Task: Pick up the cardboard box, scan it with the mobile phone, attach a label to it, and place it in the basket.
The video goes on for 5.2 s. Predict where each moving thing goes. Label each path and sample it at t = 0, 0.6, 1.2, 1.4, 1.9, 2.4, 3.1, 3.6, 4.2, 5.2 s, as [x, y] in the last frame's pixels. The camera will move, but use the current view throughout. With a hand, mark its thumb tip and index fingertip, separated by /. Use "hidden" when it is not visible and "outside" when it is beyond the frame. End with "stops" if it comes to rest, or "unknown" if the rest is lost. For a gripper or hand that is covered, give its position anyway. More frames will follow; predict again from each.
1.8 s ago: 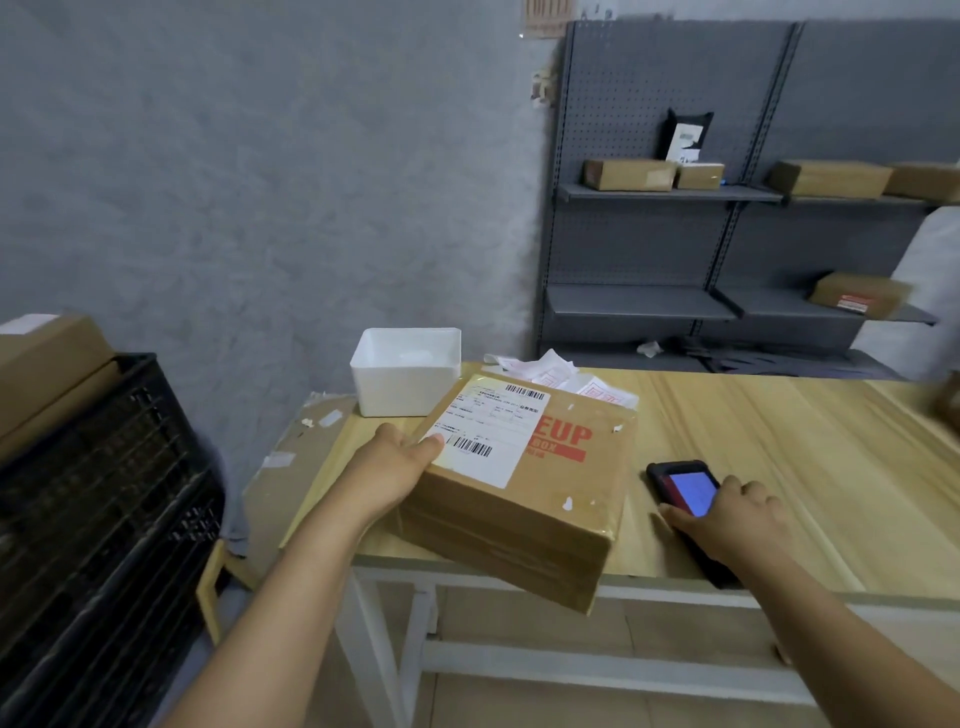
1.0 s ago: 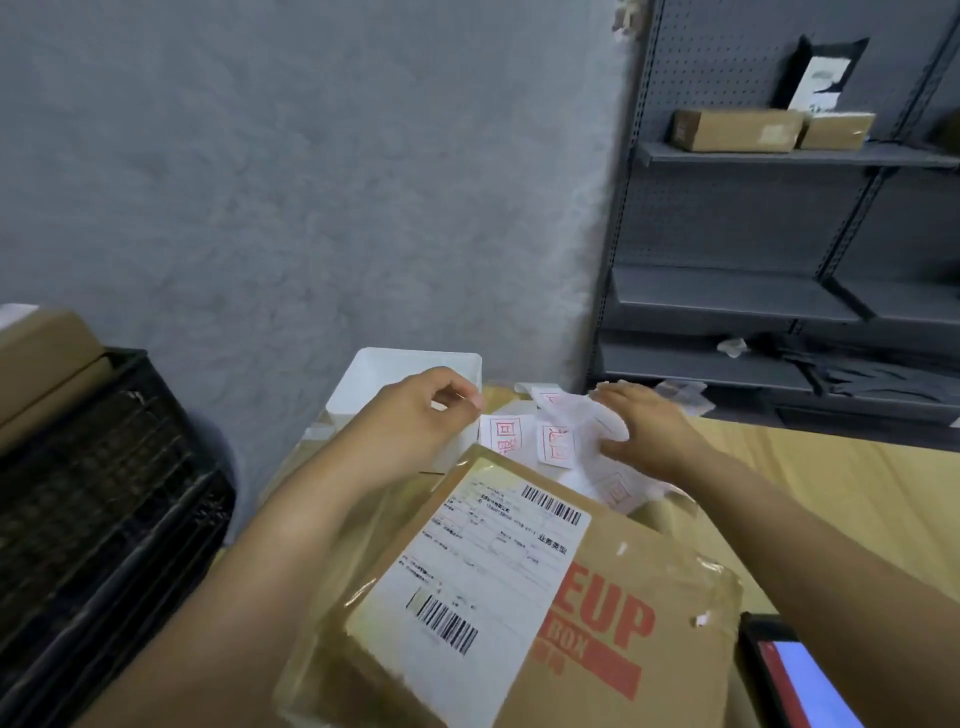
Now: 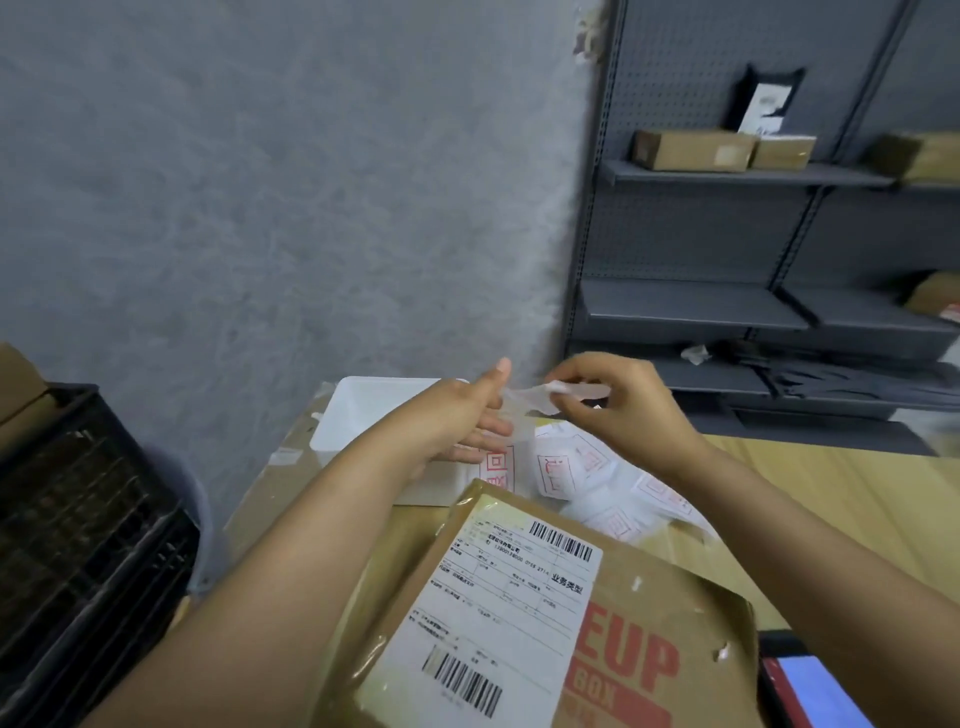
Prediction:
large cardboard box with red print: [558, 630] [558, 630] [558, 630] [558, 630] [558, 630] [558, 630] [558, 630] [558, 630] [558, 630] [473, 616]
white label with red characters: [555, 396] [528, 420] [514, 401] [527, 399] [568, 407] [658, 569] [665, 663] [669, 678] [661, 666] [552, 614]
translucent label backing paper: [525, 399] [520, 462] [399, 380] [389, 393] [381, 393] stops
left hand: [506, 359]/[509, 407] [489, 353]/[503, 356] [361, 335]/[369, 344] [380, 367]/[375, 367] [514, 347]/[498, 396] [613, 551]/[611, 510] [618, 623]/[638, 572] [644, 655]/[656, 629] [609, 614]/[622, 581] [360, 586]/[341, 484]
right hand: [556, 395]/[545, 388] [513, 396]/[504, 353] [540, 375]/[541, 372] [554, 382]/[558, 372] [579, 400]/[606, 382] [672, 550]/[714, 527] [684, 647]/[701, 604] [680, 665]/[688, 643] [736, 698]/[724, 628] [577, 674]/[638, 548]

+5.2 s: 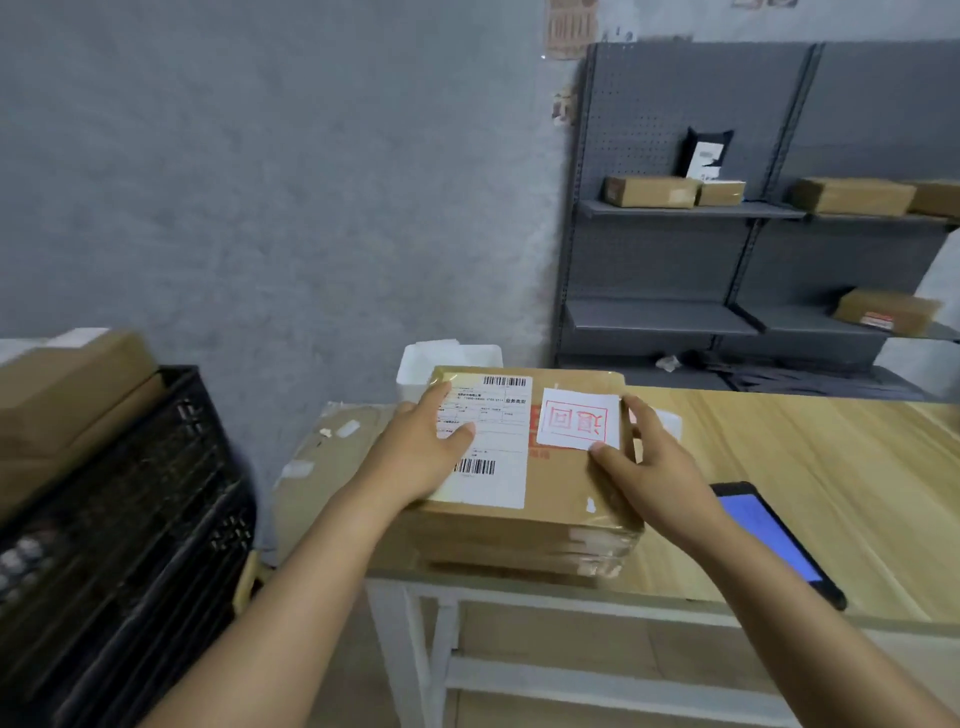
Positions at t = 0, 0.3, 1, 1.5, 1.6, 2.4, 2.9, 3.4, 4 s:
large cardboard box with red print: [522, 468] [409, 444] outside outside outside outside outside outside hidden
white label with red characters: [578, 420] [423, 392] outside outside outside outside outside outside hidden
left hand: [468, 418]/[446, 373] [304, 408]/[278, 363] outside outside outside outside outside [291, 420]/[311, 391] [719, 487]/[735, 458]
right hand: [594, 439]/[621, 386] [436, 411]/[464, 350] outside outside outside outside outside/[10, 450] [313, 447]/[332, 410] [782, 556]/[790, 517]

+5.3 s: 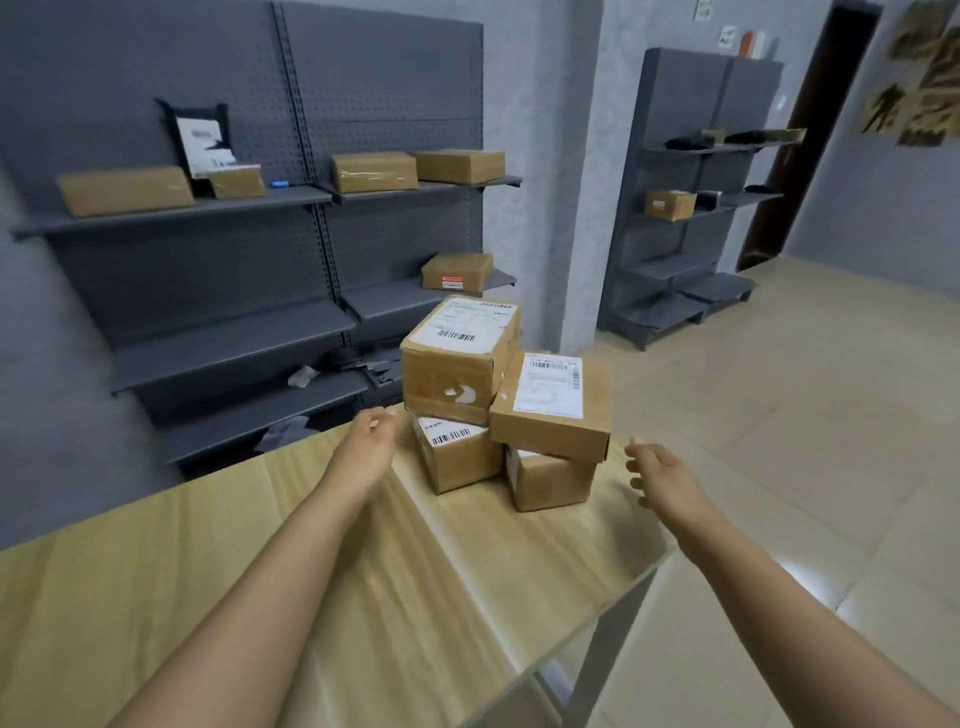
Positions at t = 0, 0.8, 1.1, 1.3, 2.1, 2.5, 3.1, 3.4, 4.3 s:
flat cardboard box with shipping label: [552, 402] [525, 397] [467, 416] [399, 439] [223, 518] [158, 544] [161, 537] [212, 520] outside
tall cardboard box with torn white patch: [461, 357] [432, 358] [365, 379] [281, 407] [50, 492] [42, 460] hidden hidden hidden
small cardboard box with two barcodes: [456, 449] [443, 456] [378, 487] [297, 523] [8, 662] [8, 662] [56, 626] [80, 619] [80, 619]
small cardboard box with white label: [549, 477] [538, 477] [485, 500] [417, 529] [210, 650] [186, 644] stops
left hand: [387, 407]/[389, 408] [391, 395]/[386, 387] [323, 420]/[318, 412] [233, 453]/[227, 442] outside outside [61, 548]/[63, 509] [61, 563]/[58, 513] outside
right hand: [636, 437]/[621, 456] [563, 380]/[532, 400] [508, 396]/[476, 417] [441, 411]/[408, 437] [269, 475]/[257, 498] [153, 472]/[196, 407] [125, 544]/[206, 457] [212, 498]/[315, 450] [80, 501]/[142, 469]

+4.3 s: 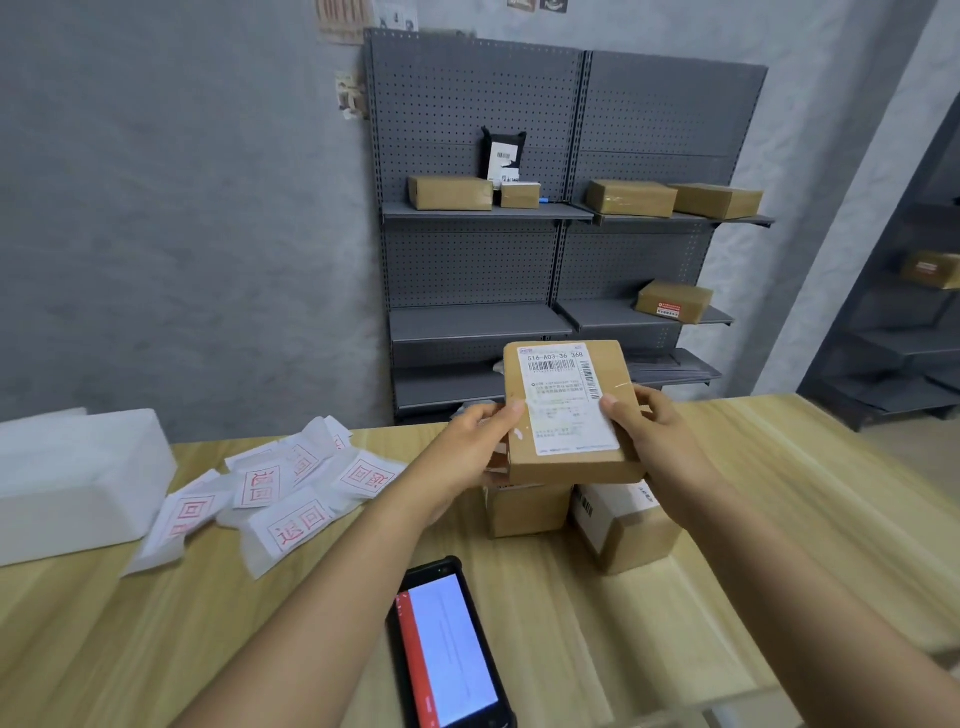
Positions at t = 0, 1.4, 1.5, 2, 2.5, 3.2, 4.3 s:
black mobile phone: [447, 648] [447, 648] [447, 648] [447, 648] [447, 648] [447, 648] [371, 645]
flat cardboard box with shipping label: [571, 410] [284, 637] [268, 647] [236, 659] [236, 659] [236, 659] [247, 655]
left hand: [519, 397]/[520, 407] [218, 619]/[221, 635] [203, 628]/[201, 655] [121, 595]/[99, 625] [121, 569]/[116, 579] [116, 569]/[100, 578] [188, 576]/[188, 591]
right hand: [602, 393]/[614, 385] [343, 622]/[354, 626] [329, 633]/[344, 642] [302, 572]/[333, 562] [225, 522]/[239, 510] [350, 543]/[377, 512] [307, 666]/[381, 613]

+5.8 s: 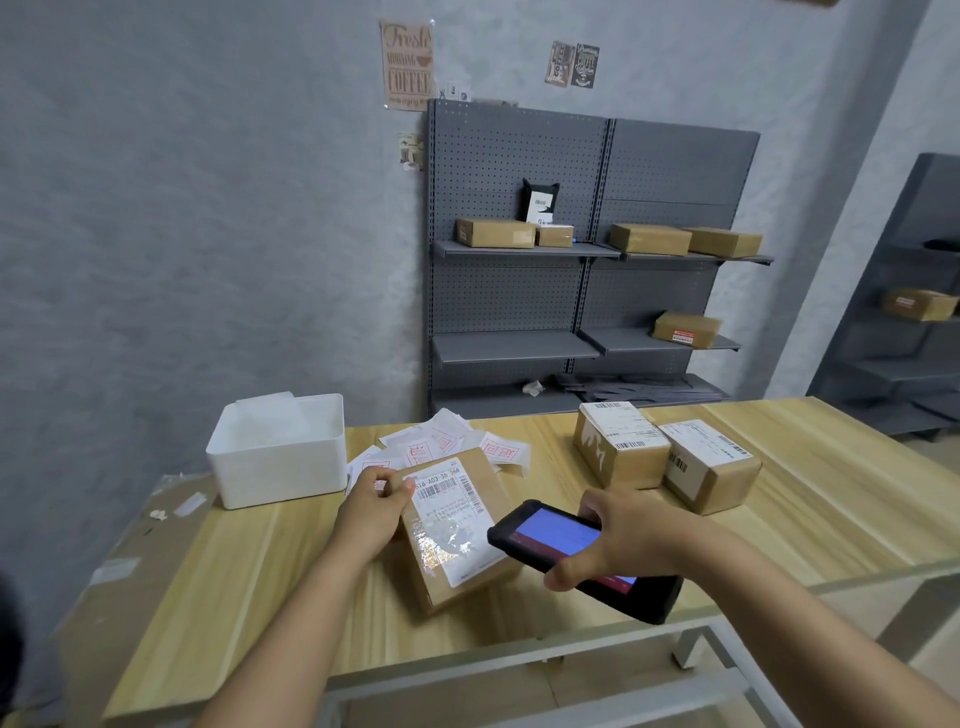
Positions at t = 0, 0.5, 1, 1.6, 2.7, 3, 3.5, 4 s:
flat cardboard box with shipping label: [458, 525] [459, 526] [469, 560] [468, 572] stops
white label with red characters: [372, 477] [372, 477] [372, 477] [372, 477] [371, 477] [372, 466] [429, 479] [464, 480]
translucent label backing paper: hidden hidden hidden hidden [362, 496] [365, 489] [441, 509] [474, 517]
left hand: [411, 477]/[401, 480] [411, 478]/[401, 480] [415, 503]/[403, 513] [357, 491]/[342, 499] [340, 512]/[341, 502] [329, 469]/[351, 490] [402, 445]/[405, 449] [434, 441]/[436, 446]
right hand: [545, 580]/[579, 534] [543, 575]/[577, 531] [559, 566]/[603, 537] [530, 504]/[572, 489] [385, 480]/[398, 459] [395, 472]/[393, 450] [463, 477]/[457, 458] [461, 467]/[452, 455]

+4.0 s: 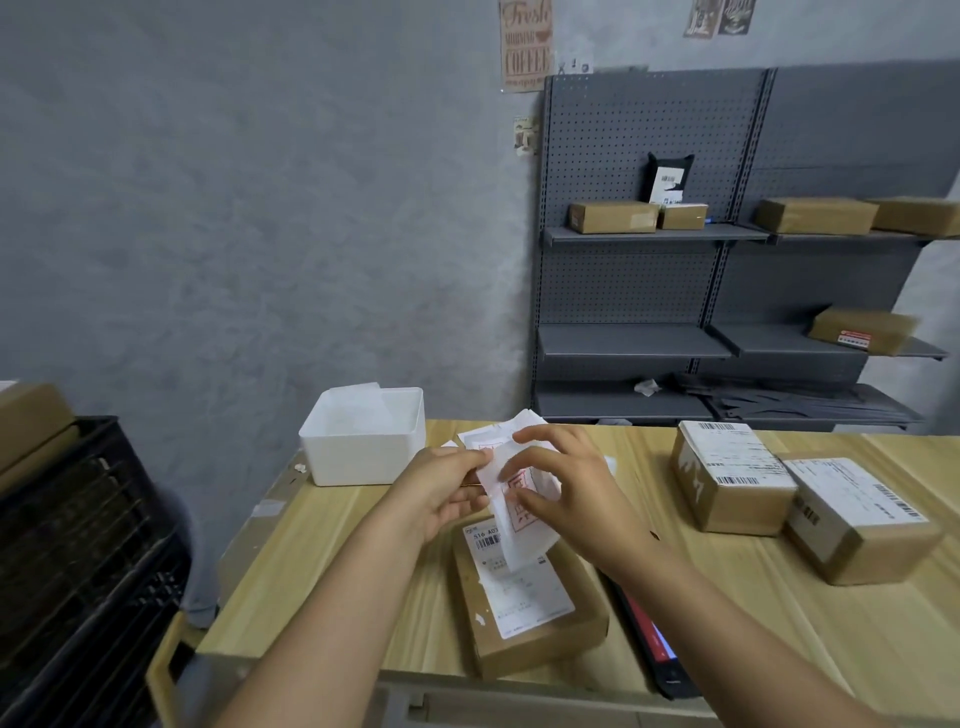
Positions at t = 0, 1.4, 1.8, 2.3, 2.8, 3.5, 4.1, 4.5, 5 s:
flat cardboard box with shipping label: [528, 596] [528, 596] [528, 596] [528, 596] [528, 596] [471, 548] [9, 561] outside outside
white label with red characters: [521, 498] [512, 582] [508, 594] [516, 597] [507, 608] [448, 574] outside outside outside
translucent label backing paper: [522, 543] [345, 547] stops
left hand: [491, 453]/[494, 458] [483, 573]/[461, 561] [477, 587]/[465, 570] [505, 599]/[499, 585] [492, 649]/[488, 597] [410, 572]/[409, 549] outside outside outside
right hand: [512, 487]/[503, 474] [518, 573]/[530, 559] [517, 576]/[525, 562] [513, 589]/[507, 570] [514, 617]/[507, 579] [514, 566]/[525, 554] [3, 587]/[41, 559] outside outside

